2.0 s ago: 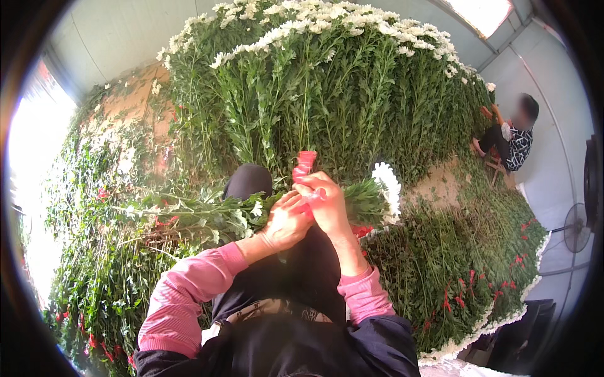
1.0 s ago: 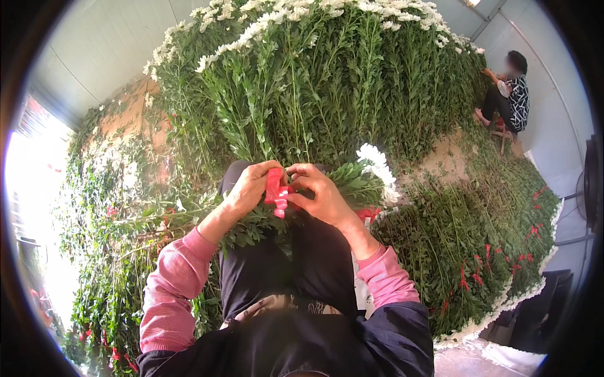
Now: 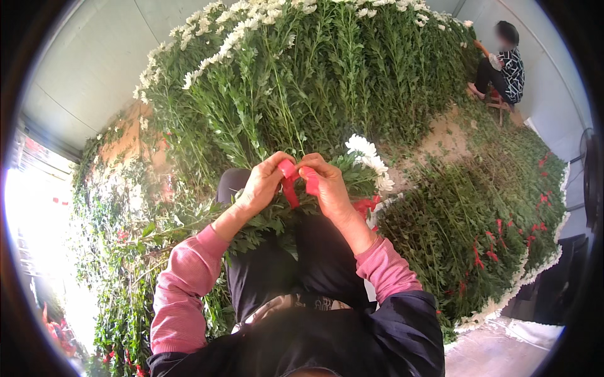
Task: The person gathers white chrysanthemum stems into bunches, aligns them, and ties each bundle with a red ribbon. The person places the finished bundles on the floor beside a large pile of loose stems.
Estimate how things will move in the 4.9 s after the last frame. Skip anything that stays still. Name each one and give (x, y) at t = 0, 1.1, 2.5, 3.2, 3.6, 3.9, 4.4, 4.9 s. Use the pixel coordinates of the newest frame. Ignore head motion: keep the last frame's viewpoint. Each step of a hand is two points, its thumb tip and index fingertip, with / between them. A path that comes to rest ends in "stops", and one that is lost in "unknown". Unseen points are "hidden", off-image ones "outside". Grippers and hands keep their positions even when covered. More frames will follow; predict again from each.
bunch of white chrysanthemums: (283, 196) (286, 203) (289, 205) (300, 213) (301, 196) (423, 232) (419, 288) hidden
red ribbon: (293, 181) (291, 188) (291, 201) (297, 206) (276, 195) (411, 215) (431, 293) hidden
left hand: (289, 168)/(296, 169) (282, 181)/(273, 179) (288, 197)/(290, 193) (264, 221)/(268, 208) (229, 220)/(228, 192) (335, 179)/(374, 155) (327, 201)/(357, 174) (280, 159)/(278, 143)
right hand: (301, 172)/(299, 171) (306, 183)/(305, 187) (295, 200)/(299, 192) (317, 197)/(317, 184) (310, 195)/(316, 191) (440, 233)/(447, 232) (429, 309)/(445, 299) (449, 225)/(455, 225)

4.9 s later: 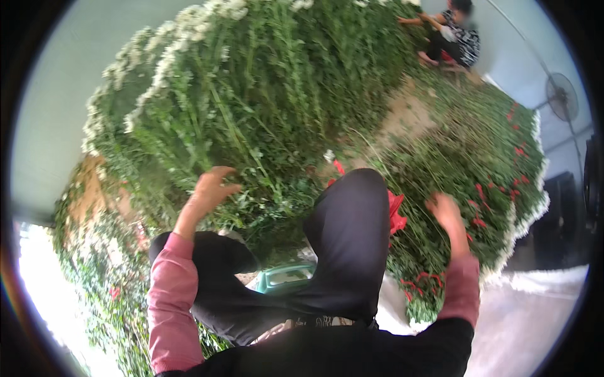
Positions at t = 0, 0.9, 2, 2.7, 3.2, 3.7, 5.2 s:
bunch of white chrysanthemums: hidden hidden hidden hidden hidden (184, 135) (190, 149)
left hand: (235, 189)/(228, 171) (248, 179)/(245, 163) (305, 167)/(317, 148) (354, 185)/(354, 189) (86, 189)/(74, 171) (192, 154)/(187, 148) (198, 169)/(196, 162)
right hand: (427, 206)/(434, 203) (327, 154)/(329, 155) (369, 175)/(368, 171) (404, 173)/(403, 177) (343, 140)/(347, 140) (202, 126)/(210, 112) (220, 153)/(221, 150)

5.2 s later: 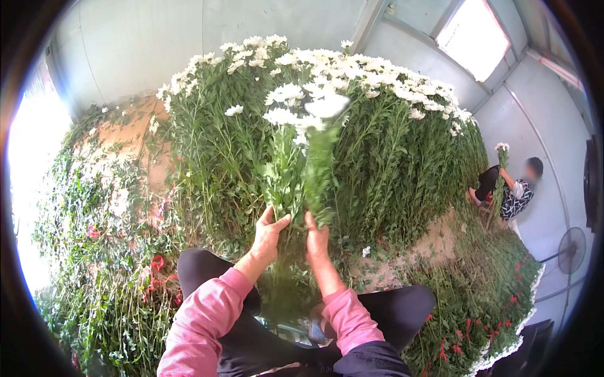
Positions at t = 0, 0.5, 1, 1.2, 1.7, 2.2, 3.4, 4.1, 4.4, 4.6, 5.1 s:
bunch of white chrysanthemums: (286, 188) (294, 173) (301, 175) (304, 183) (227, 186) (260, 167) (185, 170) (226, 160) (216, 167) stops
white chrysanthemum stem: hidden hidden hidden hidden hidden hidden (259, 181) (240, 161) hidden hidden hidden
white chrysanthemum stem: hidden hidden hidden hidden hidden hidden (291, 159) (291, 159) (291, 159) (298, 161) (336, 165)
left hand: (286, 212)/(285, 203) (286, 217)/(284, 209) (289, 233)/(289, 223) (297, 223)/(289, 205) (243, 202)/(245, 203) (272, 192)/(275, 189) (189, 176)/(204, 187) (234, 171)/(244, 177) (233, 176)/(235, 178) stops
right hand: (310, 210)/(309, 206) (294, 171)/(296, 166) (306, 170)/(304, 161) (298, 177)/(296, 168) (325, 195)/(330, 199) (325, 193)/(323, 190) (266, 183)/(271, 178) (260, 186)/(258, 171) (263, 178)/(268, 169) (295, 161)/(307, 160) (336, 164)/(331, 163)

